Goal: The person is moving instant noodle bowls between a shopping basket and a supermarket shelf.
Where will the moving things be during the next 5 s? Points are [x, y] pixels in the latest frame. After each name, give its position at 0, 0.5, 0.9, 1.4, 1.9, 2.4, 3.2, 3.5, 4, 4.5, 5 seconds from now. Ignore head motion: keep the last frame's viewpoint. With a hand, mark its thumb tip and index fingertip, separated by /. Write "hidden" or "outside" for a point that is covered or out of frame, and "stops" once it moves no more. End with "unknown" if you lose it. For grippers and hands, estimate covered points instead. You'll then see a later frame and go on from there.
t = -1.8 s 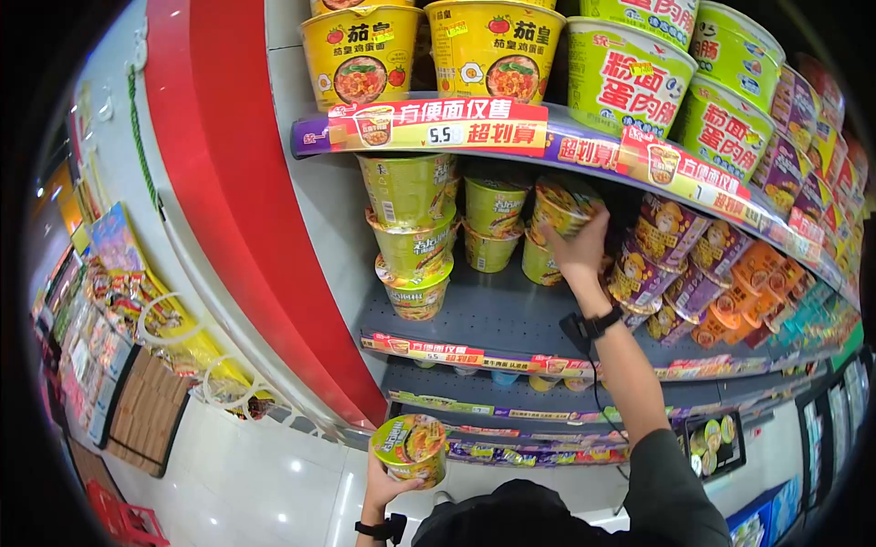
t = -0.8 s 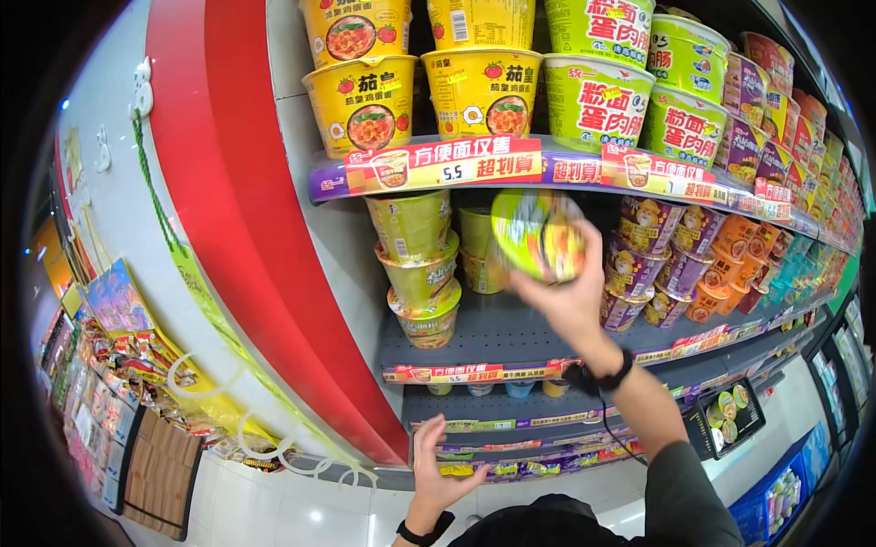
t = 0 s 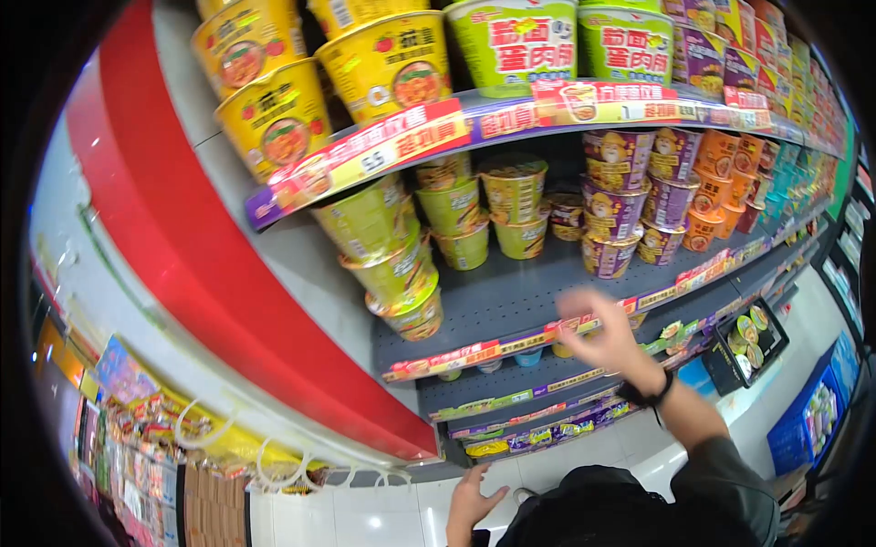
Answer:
green instant noodle bowl: hidden [755, 313] [755, 313] [755, 313] [755, 313] [761, 323] [799, 427] [790, 421] [785, 434] [735, 488] [670, 460]
green instant noodle bowl: hidden [769, 304] [769, 304] [769, 304] [769, 304] [769, 304] [778, 331] [787, 364] [802, 395] [762, 419] [704, 382]
left hand: [508, 485]/[488, 462] [607, 437]/[598, 423] [609, 493]/[598, 497] [701, 433]/[689, 420] [776, 328]/[769, 306] [773, 324]/[763, 303] [814, 419]/[800, 421] [809, 416]/[793, 413] [812, 430]/[794, 430] [776, 476]/[734, 506] [727, 442]/[682, 478]
right hand: [561, 329]/[568, 299] [700, 484]/[705, 488] [733, 488]/[730, 494] [782, 424]/[777, 428] [801, 450]/[799, 453] [811, 419]/[809, 424] [784, 335]/[785, 310] [801, 364]/[795, 339] [822, 398]/[817, 375] [793, 418]/[769, 378] [737, 396]/[714, 344]

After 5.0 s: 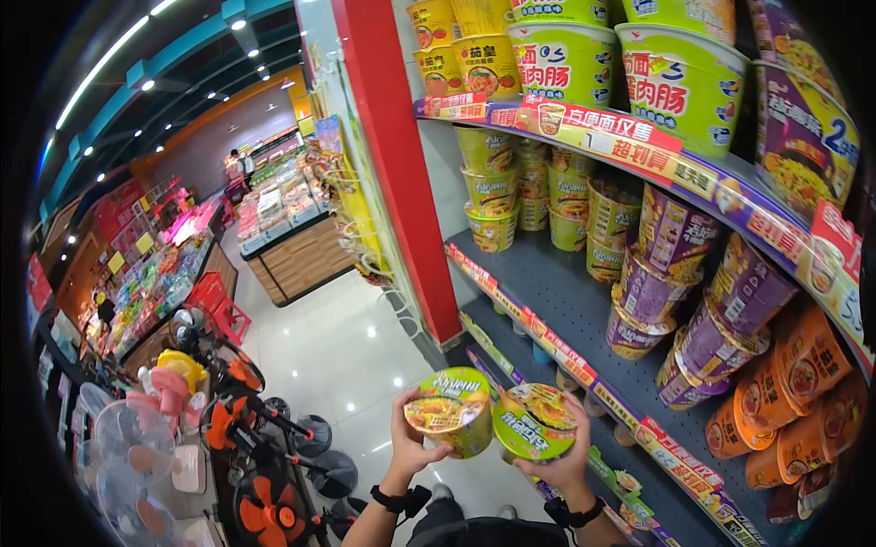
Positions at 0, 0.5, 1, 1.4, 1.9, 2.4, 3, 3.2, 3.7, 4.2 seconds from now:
green instant noodle bowl: [450, 409] [526, 229] [540, 227] [552, 224] [552, 224] [552, 224] [552, 224] [552, 224] [552, 224] hidden
green instant noodle bowl: [534, 423] [546, 287] [583, 165] [599, 171] [620, 175] [631, 160] [631, 160] [631, 160] hidden hidden
left hand: [455, 443]/[415, 384] [517, 241]/[494, 206] [506, 230]/[493, 200] [509, 250]/[510, 226] [512, 256]/[516, 228] [521, 261]/[527, 232] [525, 335]/[528, 322] [514, 424]/[531, 408] [527, 488]/[526, 486] outside
right hand: [514, 458]/[563, 401] [502, 297]/[561, 270] [542, 144]/[574, 129] [568, 158]/[596, 141] [591, 176]/[632, 159] [523, 249]/[545, 234] [537, 489]/[561, 503] [534, 543]/outside outside outside

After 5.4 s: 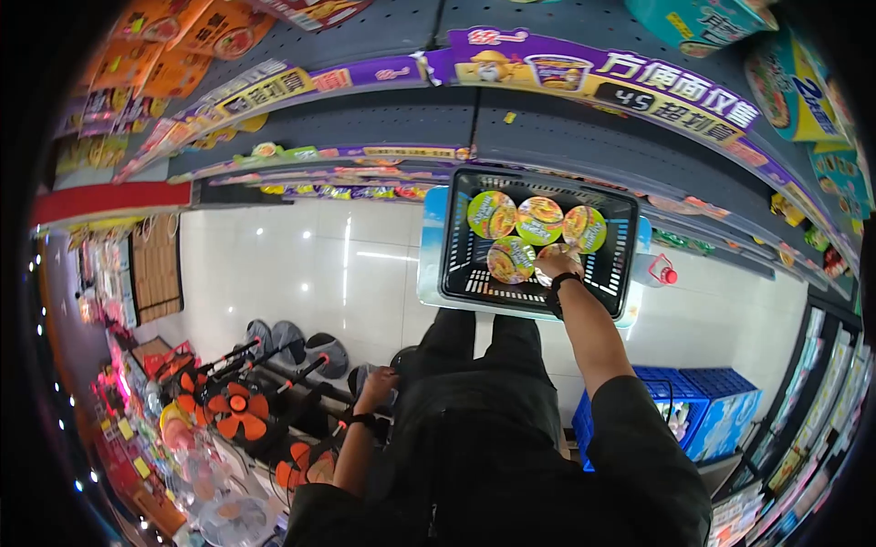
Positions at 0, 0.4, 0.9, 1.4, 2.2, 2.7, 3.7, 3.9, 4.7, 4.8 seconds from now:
green instant noodle bowl: [557, 263] [554, 267] [514, 291] [402, 354] [409, 381] [418, 328] [346, 355] [317, 353] [231, 359] [222, 357]
green instant noodle bowl: [511, 260] [511, 260] [511, 260] [511, 260] [523, 263] [547, 226] [424, 345] [367, 347] [238, 315] [207, 296]
left hand: [396, 371]/[391, 365] [415, 375]/[409, 365] [473, 355]/[457, 303] [419, 383]/[374, 344] [427, 410]/[379, 375] [436, 365]/[389, 316] [342, 418]/[298, 366] [305, 411]/[271, 360] [227, 392]/[206, 369] [219, 381]/[202, 365]
right hand: [535, 260]/[578, 242] [530, 269]/[582, 247] [509, 330]/[544, 260] [509, 274]/[528, 245] [500, 278]/[535, 238] [531, 246]/[570, 198] [411, 409]/[421, 341] [335, 419]/[339, 346] [219, 370]/[192, 317] [190, 353]/[168, 300]

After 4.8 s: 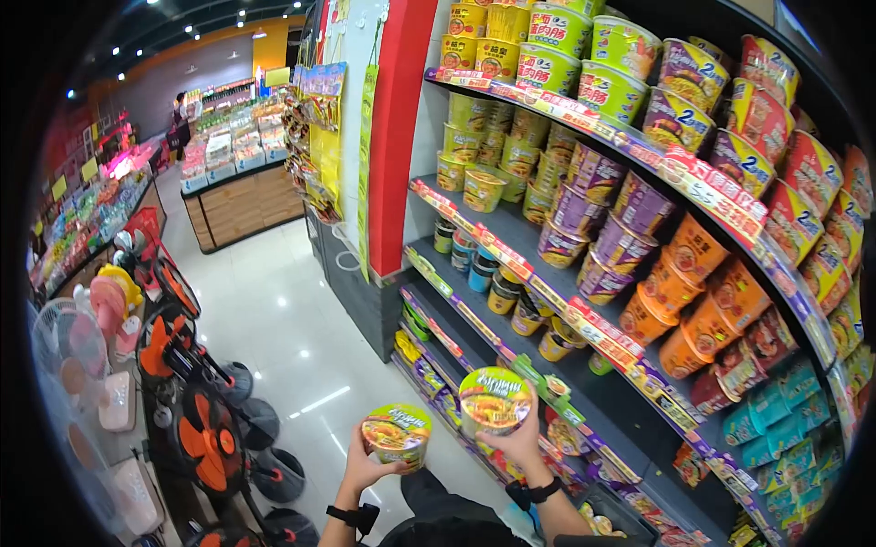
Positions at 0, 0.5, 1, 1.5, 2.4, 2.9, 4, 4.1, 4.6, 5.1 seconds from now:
green instant noodle bowl: [397, 436] [322, 373] [395, 230] [480, 138] [523, 149] stops
green instant noodle bowl: [495, 403] [526, 195] [524, 194] [542, 200] stops
left hand: [406, 464]/[376, 416] [333, 387]/[302, 367] [397, 250]/[376, 224] [473, 155]/[461, 128] [507, 225]/[512, 209] [512, 387]/[535, 379] [626, 537]/[638, 528] [618, 518]/[628, 505] [596, 534]/[587, 516] outside
right hand: [480, 431]/[524, 377] [504, 196]/[562, 187] [501, 187]/[538, 174] [491, 184]/[513, 172] [525, 347]/[549, 352] [503, 503]/[530, 523] outside outside [643, 546]/[657, 541] outside/[647, 535]

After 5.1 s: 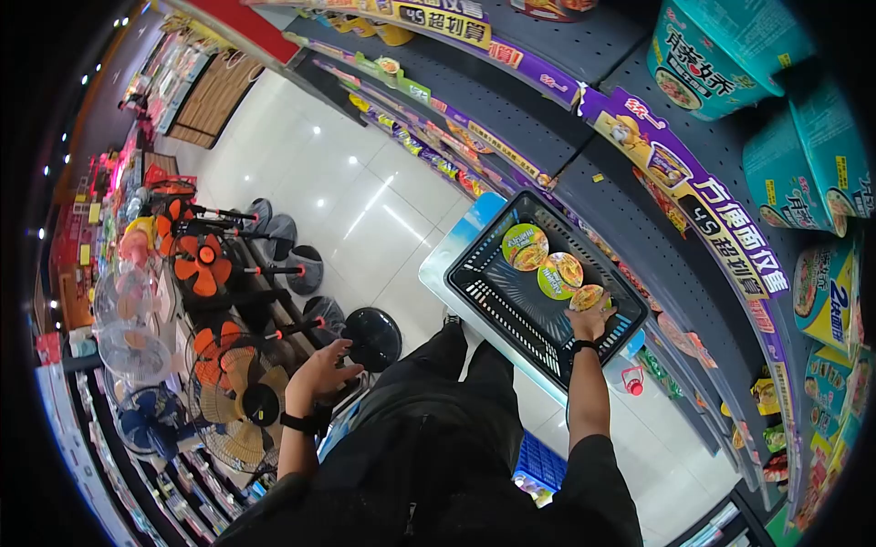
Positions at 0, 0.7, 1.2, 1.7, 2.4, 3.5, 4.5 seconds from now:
green instant noodle bowl: [591, 304] [469, 335] [368, 375] [373, 365] [311, 280] [193, 165] [212, 83]
green instant noodle bowl: [560, 275] [560, 275] [554, 285] [553, 301] [374, 294] [247, 131] outside
left hand: [359, 365]/[346, 339] [453, 367]/[450, 298] [380, 399]/[350, 352] [383, 394]/[350, 343] [295, 324]/[277, 253] [174, 183]/[175, 155] [202, 91]/[206, 78]
right hand: [567, 310]/[609, 289] [461, 360]/[499, 305] [527, 299]/[579, 285] [532, 314]/[580, 287] [334, 331]/[380, 245] [205, 139]/[227, 110] outside

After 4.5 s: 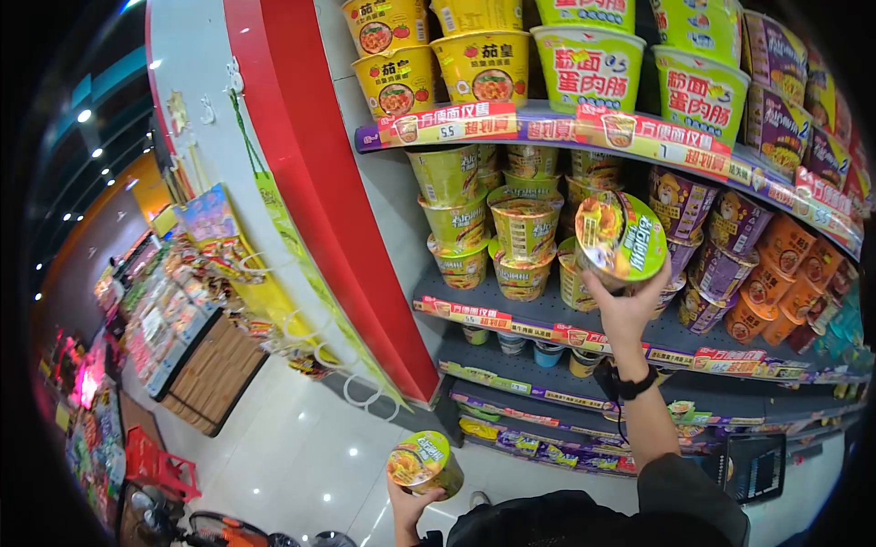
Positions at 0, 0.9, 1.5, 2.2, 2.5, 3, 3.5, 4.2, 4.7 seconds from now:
green instant noodle bowl: [424, 464] [517, 422] [695, 493] outside outside [762, 535] [796, 503] hidden hidden
green instant noodle bowl: [620, 239] [608, 203] [608, 203] [608, 203] [608, 203] hidden hidden hidden hidden
green instant noodle bowl: [753, 451] [753, 451] [753, 451] [753, 451] [753, 451] [753, 451] [753, 451] [753, 451] [778, 454]
left hand: [446, 490]/[407, 453] [506, 455]/[509, 405] [668, 517]/[698, 465] [603, 503]/[605, 490] [667, 508]/[665, 492] [694, 500]/[687, 493] [697, 500]/[688, 497] [753, 475]/[752, 453] [775, 468]/[775, 438]
right hand: [589, 275]/[655, 240] [548, 423]/[561, 393] [702, 507]/[698, 494] outside unknown

